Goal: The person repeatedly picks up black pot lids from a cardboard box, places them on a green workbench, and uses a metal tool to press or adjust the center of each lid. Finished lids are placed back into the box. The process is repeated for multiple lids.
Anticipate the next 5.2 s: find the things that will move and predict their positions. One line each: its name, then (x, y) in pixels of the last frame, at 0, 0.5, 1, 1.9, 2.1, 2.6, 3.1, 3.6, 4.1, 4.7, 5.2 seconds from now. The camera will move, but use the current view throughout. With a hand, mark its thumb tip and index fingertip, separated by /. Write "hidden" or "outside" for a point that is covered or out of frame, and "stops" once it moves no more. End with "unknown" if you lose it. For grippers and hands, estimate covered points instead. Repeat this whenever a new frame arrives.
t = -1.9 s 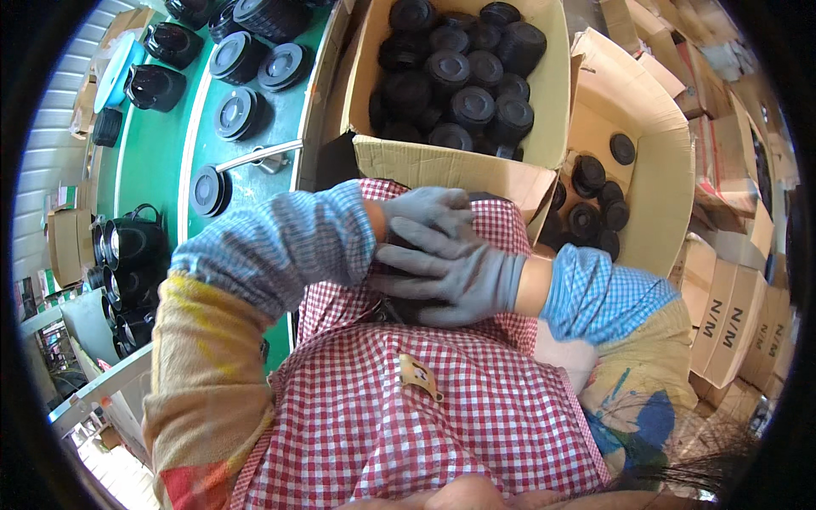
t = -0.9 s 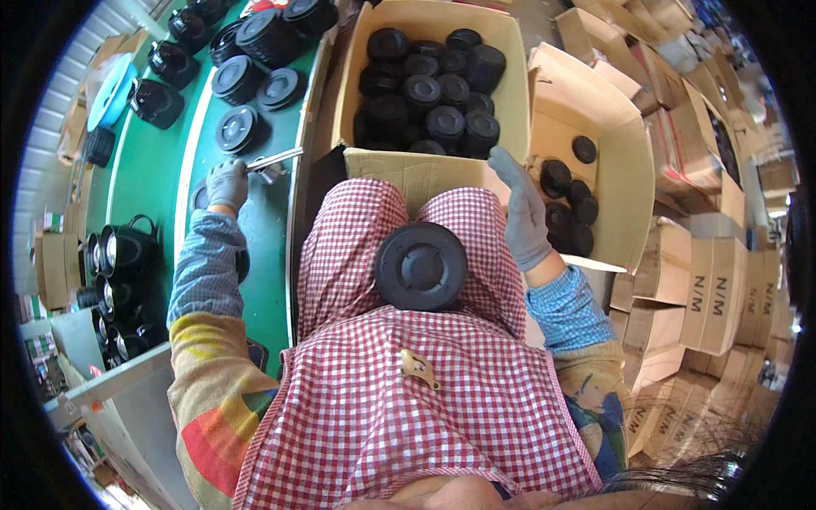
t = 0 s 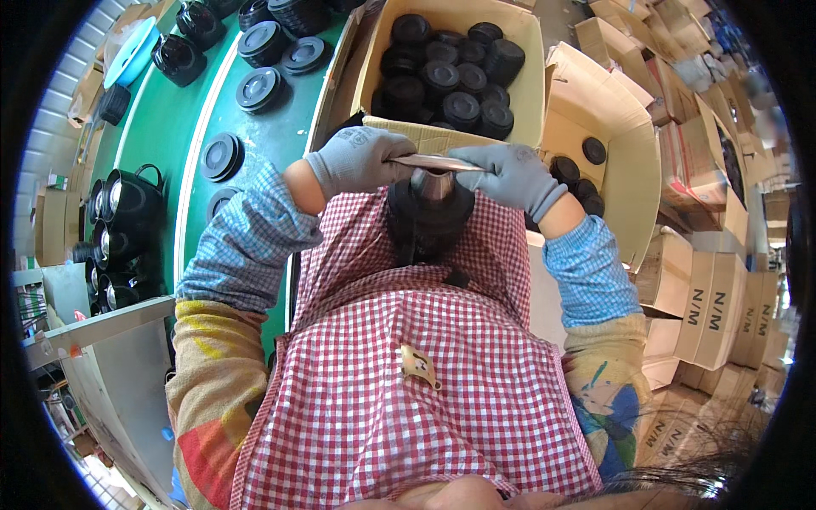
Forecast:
metal T-handle wrench: (435, 171) (425, 177) (427, 180) (417, 143) (427, 152) (436, 145) (430, 171) (436, 165) (426, 158) (473, 109) (276, 126)
black thermos jug: (428, 229) (428, 229) (428, 229) (428, 229) (428, 229) (428, 229) (428, 229) (428, 229) (428, 229) (398, 191) (174, 91)
round black plastic lid: (430, 204) (426, 211) (427, 212) (406, 187) (416, 190) (433, 181) (428, 203) (430, 204) (425, 198) (393, 144) hidden
left hand: (407, 176)/(407, 159) (397, 180)/(409, 161) (411, 174)/(409, 173) (474, 256)/(471, 233) (471, 253)/(472, 240) (415, 186)/(419, 165) (409, 207)/(409, 178) (413, 208)/(420, 170) (400, 173)/(417, 152) (367, 221)/(376, 215) (177, 115)/(176, 115)
right hand: (459, 180)/(453, 158) (451, 191)/(453, 166) (448, 202)/(444, 167) (447, 125)/(383, 135) (401, 143)/(401, 153) (440, 186)/(448, 166) (429, 191)/(437, 166) (449, 202)/(450, 178) (440, 179)/(452, 173) (481, 127)/(484, 142) (298, 141)/(315, 135)

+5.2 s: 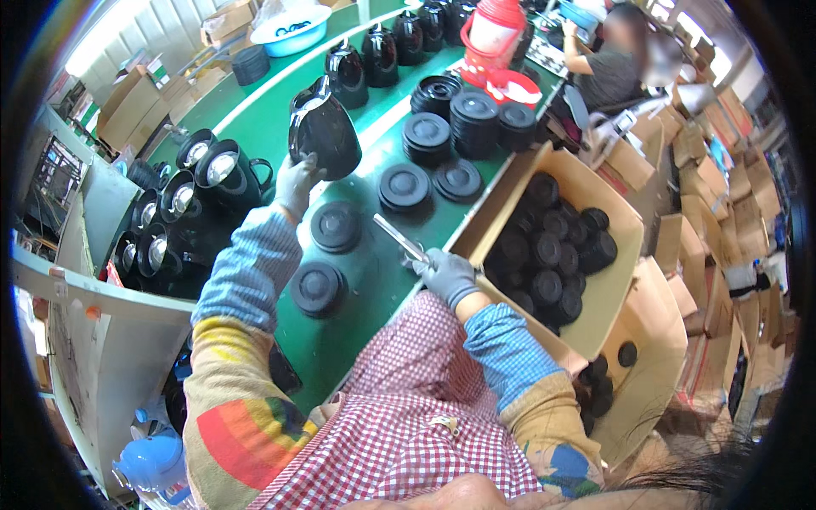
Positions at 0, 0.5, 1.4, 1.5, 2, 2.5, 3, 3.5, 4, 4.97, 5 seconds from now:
black thermos jug: (324, 131) (308, 99) (315, 94) stops
black thermos jug: (229, 176) (229, 176) (481, 330) (503, 368) (504, 402) (516, 393) (521, 403) (509, 421) (504, 418) (514, 422) (513, 426)
round black plastic lid: (404, 186) (404, 186) (404, 186) (404, 186) (404, 186) (398, 180) (548, 366) (522, 404) (519, 405) (529, 412) (529, 414)
left hand: (312, 154)/(310, 151) (316, 121)/(300, 118) (419, 332)/(432, 325) (450, 352)/(460, 350) (481, 342)/(507, 333) (403, 206)/(391, 180) (501, 351)/(531, 332) (520, 372)/(526, 379) (509, 384)/(519, 385) (515, 418)/(544, 360) (513, 432)/(548, 377)
right hand: (414, 266)/(428, 265) (504, 318)/(502, 309) (552, 353)/(559, 323) (540, 366)/(548, 337) (503, 406)/(514, 382) (530, 388)/(534, 371) (593, 367)/(561, 342) (533, 404)/(526, 400) (524, 404)/(524, 405) (522, 404)/(525, 374) (523, 398)/(526, 369)

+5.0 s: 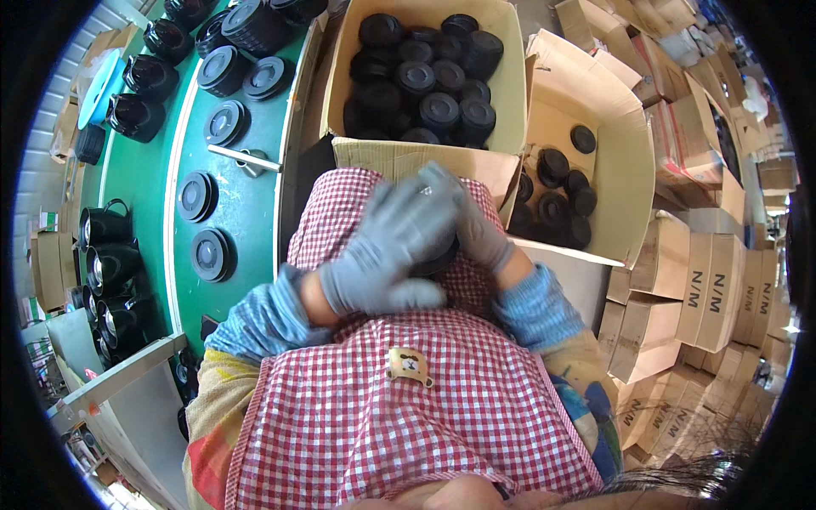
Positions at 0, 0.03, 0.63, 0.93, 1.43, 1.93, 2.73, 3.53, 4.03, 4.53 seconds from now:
metal T-handle wrench: (247, 161) (247, 161) (247, 161) (247, 161) (247, 161) (247, 161) (424, 205) (433, 211) (416, 205) (466, 146)
black thermos jug: (431, 265) (435, 270) (402, 266) (412, 240) (404, 259) (415, 252) stops
round black plastic lid: (427, 245) (429, 248) (405, 233) (419, 224) (404, 227) (404, 222) (419, 237) (431, 232) (410, 225) (409, 217)
left hand: (425, 260)/(418, 175) (434, 278)/(437, 193) (405, 235)/(402, 176) (436, 178)/(428, 175) (435, 208)/(440, 200) (306, 138)/(312, 118) (406, 217)/(393, 203) (440, 228)/(417, 223) (410, 178)/(396, 182) (361, 191)/(368, 166)
right hand: (431, 239)/(415, 204) (429, 232)/(414, 197) (424, 295)/(405, 236) (378, 317)/(338, 249) (413, 273)/(381, 239) (438, 204)/(433, 152) (442, 200)/(426, 179) (450, 226)/(429, 215) (434, 233)/(418, 194) (488, 180)/(481, 152)

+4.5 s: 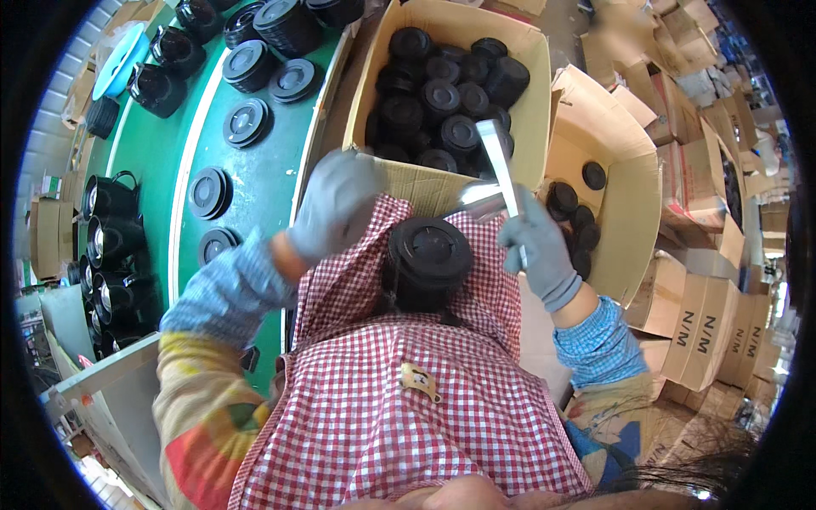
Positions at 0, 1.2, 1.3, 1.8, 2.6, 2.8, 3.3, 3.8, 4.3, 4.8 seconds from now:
metal T-handle wrench: (497, 191) (265, 165) stops
black thermos jug: (425, 270) (170, 94) (175, 84) (161, 83) stops
black thermos jug: (111, 198) (111, 198) (111, 198) (107, 191) (381, 217) (418, 284) (428, 277) (429, 271) (429, 271) (428, 296)
round black plastic lid: (246, 122) (246, 122) (246, 122) (246, 122) (246, 122) (246, 122) (246, 122) (244, 120) (444, 219) (440, 274)
left hand: (386, 217)/(396, 193) (183, 103)/(182, 106) (184, 93)/(182, 98) (110, 176)/(93, 177) (323, 237)/(325, 229) (372, 272)/(378, 268) (318, 147)/(318, 125) (248, 132)/(240, 118) (402, 234)/(431, 187) (423, 245)/(440, 251)
right hand: (510, 222)/(504, 192) (349, 167)/(347, 139) (384, 177)/(384, 150) (433, 186)/(435, 163) (469, 213)/(472, 167) (452, 271)/(442, 232) (437, 294)/(417, 256) (456, 214)/(452, 185) (493, 202)/(444, 202) (459, 274)/(461, 276)

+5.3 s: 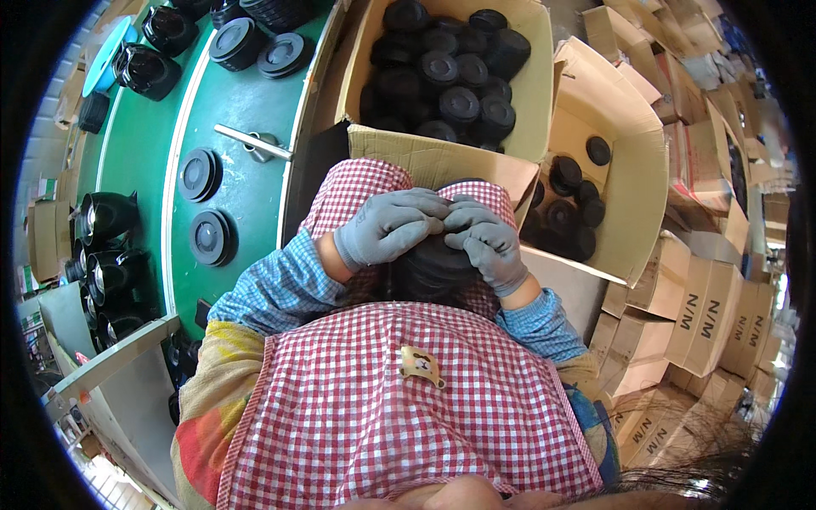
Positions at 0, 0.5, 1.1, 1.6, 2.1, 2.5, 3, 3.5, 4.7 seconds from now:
metal T-handle wrench: (255, 144) (255, 144) (255, 144) (255, 144) (255, 144) (255, 144) (261, 135) (431, 242) (420, 211)
black thermos jug: (431, 273) (436, 277) (415, 274) (420, 267) (404, 271) (426, 278) stops
round black plastic lid: (437, 251) (445, 250) (427, 243) (429, 237) (422, 232) (429, 255) (424, 255) (424, 266) (397, 237)
left hand: (425, 229)/(438, 227) (436, 268)/(447, 251) (416, 206)/(430, 189) (466, 198)/(463, 199) (477, 231)/(468, 222) (421, 237)/(433, 204) (252, 145)/(248, 138) (401, 246)/(404, 220) (469, 328)/(480, 305)
right hand: (462, 243)/(450, 247) (456, 241)/(444, 212) (433, 289)/(429, 201) (416, 291)/(383, 235) (390, 296)/(353, 257) (441, 285)/(414, 209) (452, 223)/(448, 151) (461, 253)/(447, 208) (479, 224)/(404, 195)

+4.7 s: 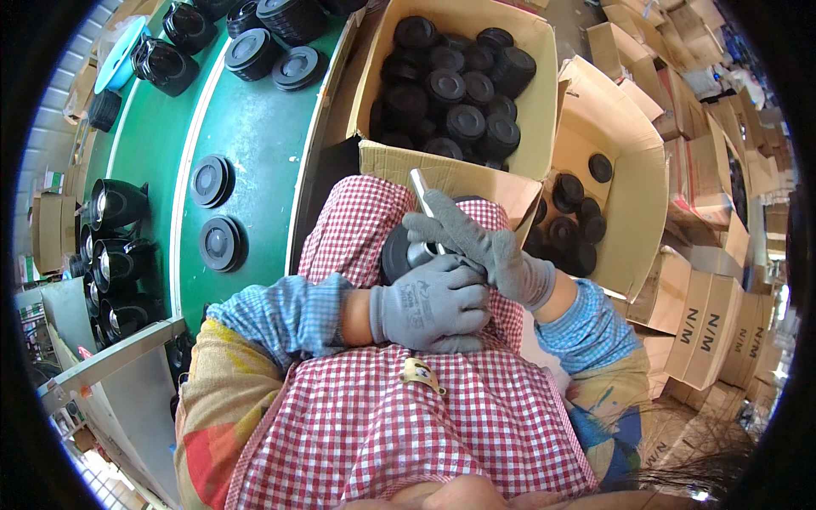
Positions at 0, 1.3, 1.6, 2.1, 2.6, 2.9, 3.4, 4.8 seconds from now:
metal T-handle wrench: (433, 229) (432, 103) (320, 111) (262, 136) stops
black thermos jug: (411, 261) (394, 242) (292, 173) (138, 122) (144, 96) stops
black thermos jug: (119, 204) (119, 204) (119, 204) (119, 204) (119, 204) (114, 191) (368, 189) (418, 255)
round black plastic lid: (411, 252) (392, 192) hidden hidden hidden hidden hidden hidden
round black plastic lid: (298, 68) (298, 68) (298, 68) (298, 68) (298, 68) (298, 68) (298, 68) (436, 194)
left hand: (473, 340)/(484, 319) (375, 268)/(400, 243) (259, 232)/(256, 215) (152, 128)/(148, 131) (142, 148)/(117, 148) (128, 189)/(115, 180) (401, 226)/(389, 197) (387, 211)/(410, 175)
right hand: (488, 243)/(418, 213) (451, 118)/(448, 124) (343, 116)/(344, 115) (329, 133)/(325, 119) (451, 179)/(446, 174) (431, 180)/(424, 170) (421, 147)/(409, 122) (501, 171)/(449, 166)

